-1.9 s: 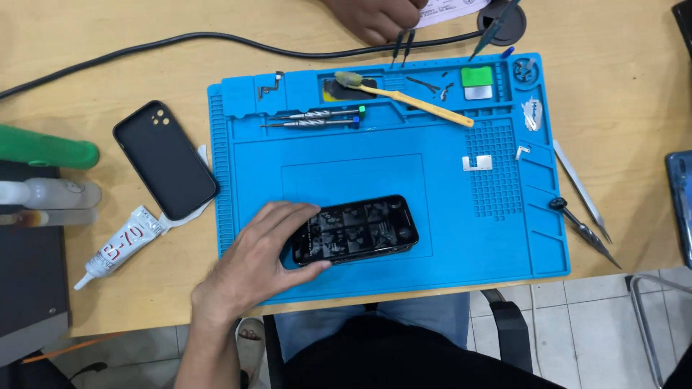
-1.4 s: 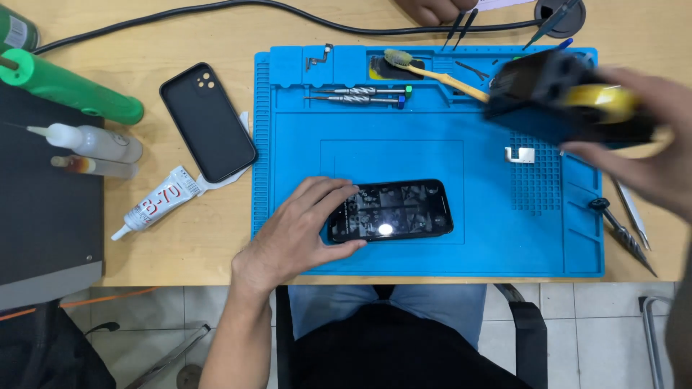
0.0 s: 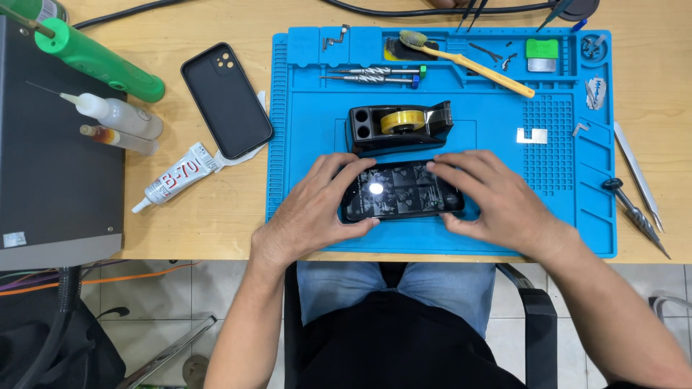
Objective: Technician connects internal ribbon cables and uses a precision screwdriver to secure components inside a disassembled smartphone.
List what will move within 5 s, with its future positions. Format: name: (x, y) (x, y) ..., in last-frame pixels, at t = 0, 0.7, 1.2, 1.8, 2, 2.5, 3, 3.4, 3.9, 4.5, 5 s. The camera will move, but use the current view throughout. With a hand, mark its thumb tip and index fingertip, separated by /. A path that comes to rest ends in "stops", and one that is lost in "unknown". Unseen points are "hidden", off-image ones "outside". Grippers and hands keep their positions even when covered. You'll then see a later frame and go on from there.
black smartphone under repair: (402, 190) (398, 190) (399, 191) (398, 185) (399, 180) (399, 176) stops
small L-shaped metal bracket: (580, 129) (580, 129) (580, 129) (580, 129) (580, 129) (580, 129) (580, 129) (577, 130) (519, 164) (432, 216) hidden
left hand: (372, 223)/(374, 163) (376, 215)/(374, 164) (374, 196)/(369, 160) (365, 188)/(343, 137) (368, 197)/(338, 123) (366, 204)/(329, 125) (307, 200)/(272, 175) (314, 200)/(289, 174) (391, 236)/(386, 217) (423, 211)/(425, 215) (430, 198)/(423, 197)
right hand: (441, 212)/(428, 167) (440, 191)/(429, 186) (446, 176)/(436, 172) (450, 151)/(452, 126) (448, 145)/(451, 116) (453, 149)/(467, 106) (605, 121)/(603, 101) (576, 138)/(583, 124) (551, 184)/(554, 182) (445, 229)/(443, 217) (466, 208)/(464, 196)

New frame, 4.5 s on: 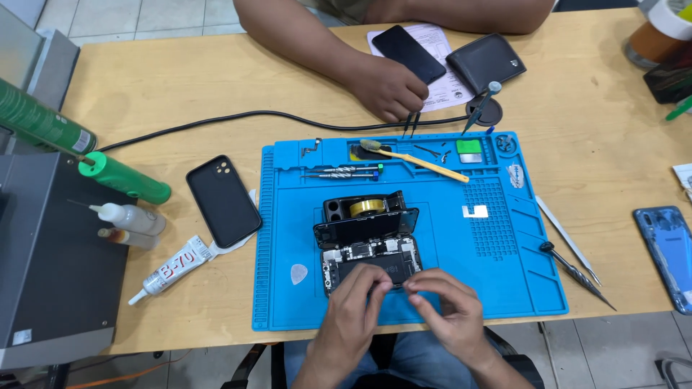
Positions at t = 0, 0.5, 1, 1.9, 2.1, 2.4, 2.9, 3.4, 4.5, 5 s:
left hand: (387, 282)/(390, 286) (397, 271)/(391, 271) (376, 286)/(377, 281) (386, 291)/(380, 260) (386, 289)/(379, 257) (377, 291)/(373, 264) (375, 291)/(371, 270) (371, 291)/(372, 272) (327, 249)/(327, 216) (328, 247)/(327, 220)
right hand: (409, 298)/(406, 287) (427, 278)/(424, 267) (405, 292)/(398, 279) (392, 297)/(390, 263) (389, 293)/(387, 259) (386, 294)/(386, 256) (383, 294)/(385, 257) (379, 295)/(381, 257) (409, 286)/(414, 250) (386, 280)/(382, 250)

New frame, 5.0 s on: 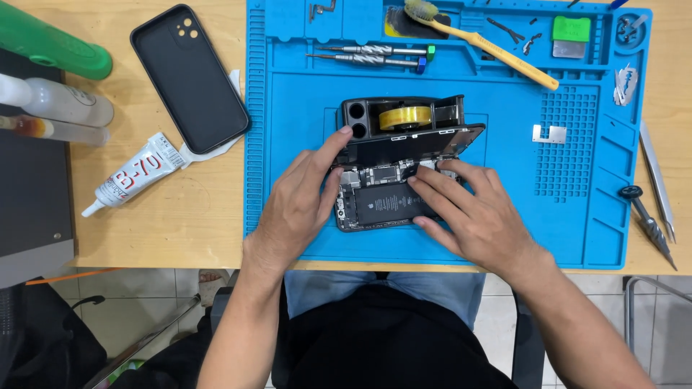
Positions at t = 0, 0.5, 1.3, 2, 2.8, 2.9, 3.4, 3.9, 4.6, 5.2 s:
left hand: (342, 170)/(346, 134) (342, 169)/(345, 132) (342, 169)/(346, 135) (341, 170)/(347, 135) (341, 170)/(345, 134) (342, 169)/(346, 133) (344, 171)/(339, 129) (345, 175)/(332, 128) (344, 191)/(351, 175) (376, 236)/(379, 227)
right hand: (413, 218)/(413, 180) (412, 215)/(412, 180) (415, 212)/(417, 179) (414, 212)/(412, 180) (461, 191)/(482, 146) (453, 192)/(477, 141) (450, 199)/(461, 165) (425, 206)/(425, 178) (426, 206)/(430, 173) (641, 101)/(643, 76)

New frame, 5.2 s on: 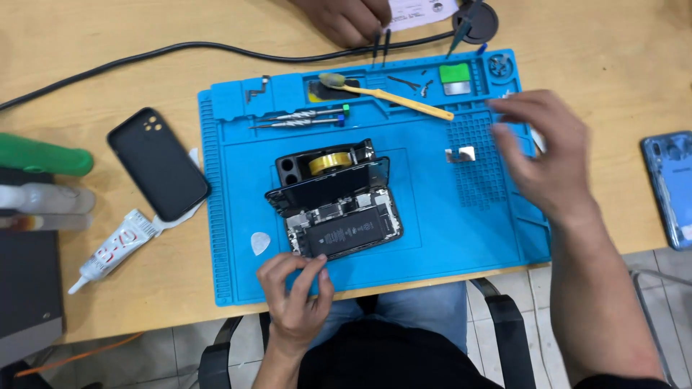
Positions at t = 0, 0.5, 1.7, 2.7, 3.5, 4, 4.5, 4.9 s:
green-capped precision screwdriver: (306, 113) (306, 113) (478, 209) (511, 207) (550, 130) (546, 127) stops
left hand: (324, 267)/(323, 258) (321, 268)/(323, 258) (336, 240)/(349, 214) (338, 237)/(351, 214) (348, 244)/(351, 214) stops
right hand: (493, 122)/(488, 105) (355, 120)/(349, 103) (461, 217)/(505, 206) (494, 208)/(556, 206) (523, 141)/(596, 112) (521, 137)/(590, 109) stops

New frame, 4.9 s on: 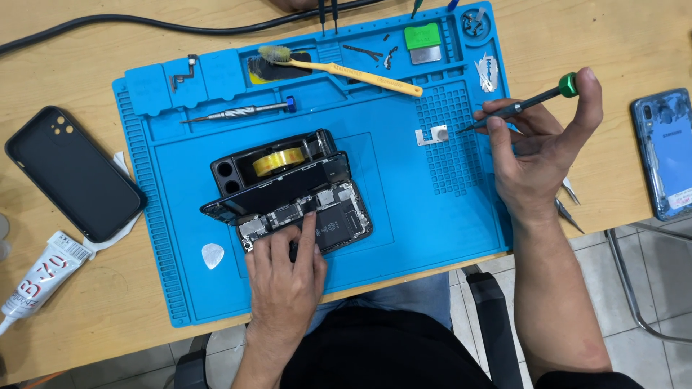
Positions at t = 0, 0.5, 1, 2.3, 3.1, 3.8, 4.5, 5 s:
green-capped precision screwdriver: (521, 105) (519, 106) (535, 113) (317, 209) (306, 209) (301, 214) (390, 196) (360, 219)
right hand: (494, 113)/(580, 76) (495, 111)/(579, 78) (510, 113)/(609, 101) (320, 217)/(319, 198) (305, 221)/(303, 205) (300, 217)/(298, 208) (376, 194)/(406, 163) (348, 213)/(325, 199)

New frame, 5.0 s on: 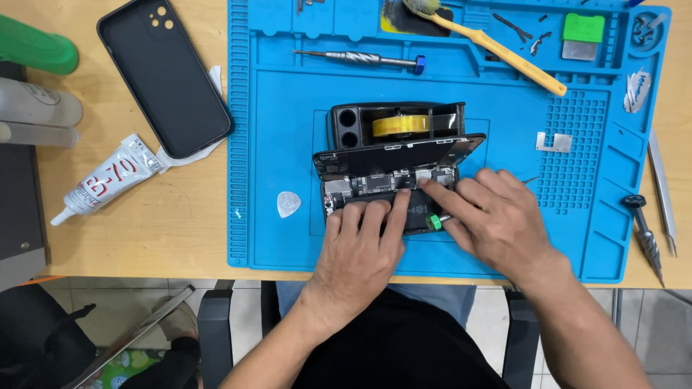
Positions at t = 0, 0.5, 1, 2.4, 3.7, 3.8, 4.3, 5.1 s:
green-capped precision screwdriver: (460, 212) (446, 217) (444, 215) (437, 230) (430, 231) (429, 232) (432, 236) (438, 239)
left hand: (390, 224)/(404, 189) (394, 226)/(403, 190) (395, 227)/(404, 191) (387, 226)/(396, 202) stops
right hand: (445, 202)/(427, 181) (433, 209)/(419, 179) (431, 212)/(418, 179) (423, 218)/(408, 191) (418, 228)/(404, 195) (418, 225)/(405, 196) (421, 229)/(408, 194) (434, 212)/(417, 190)

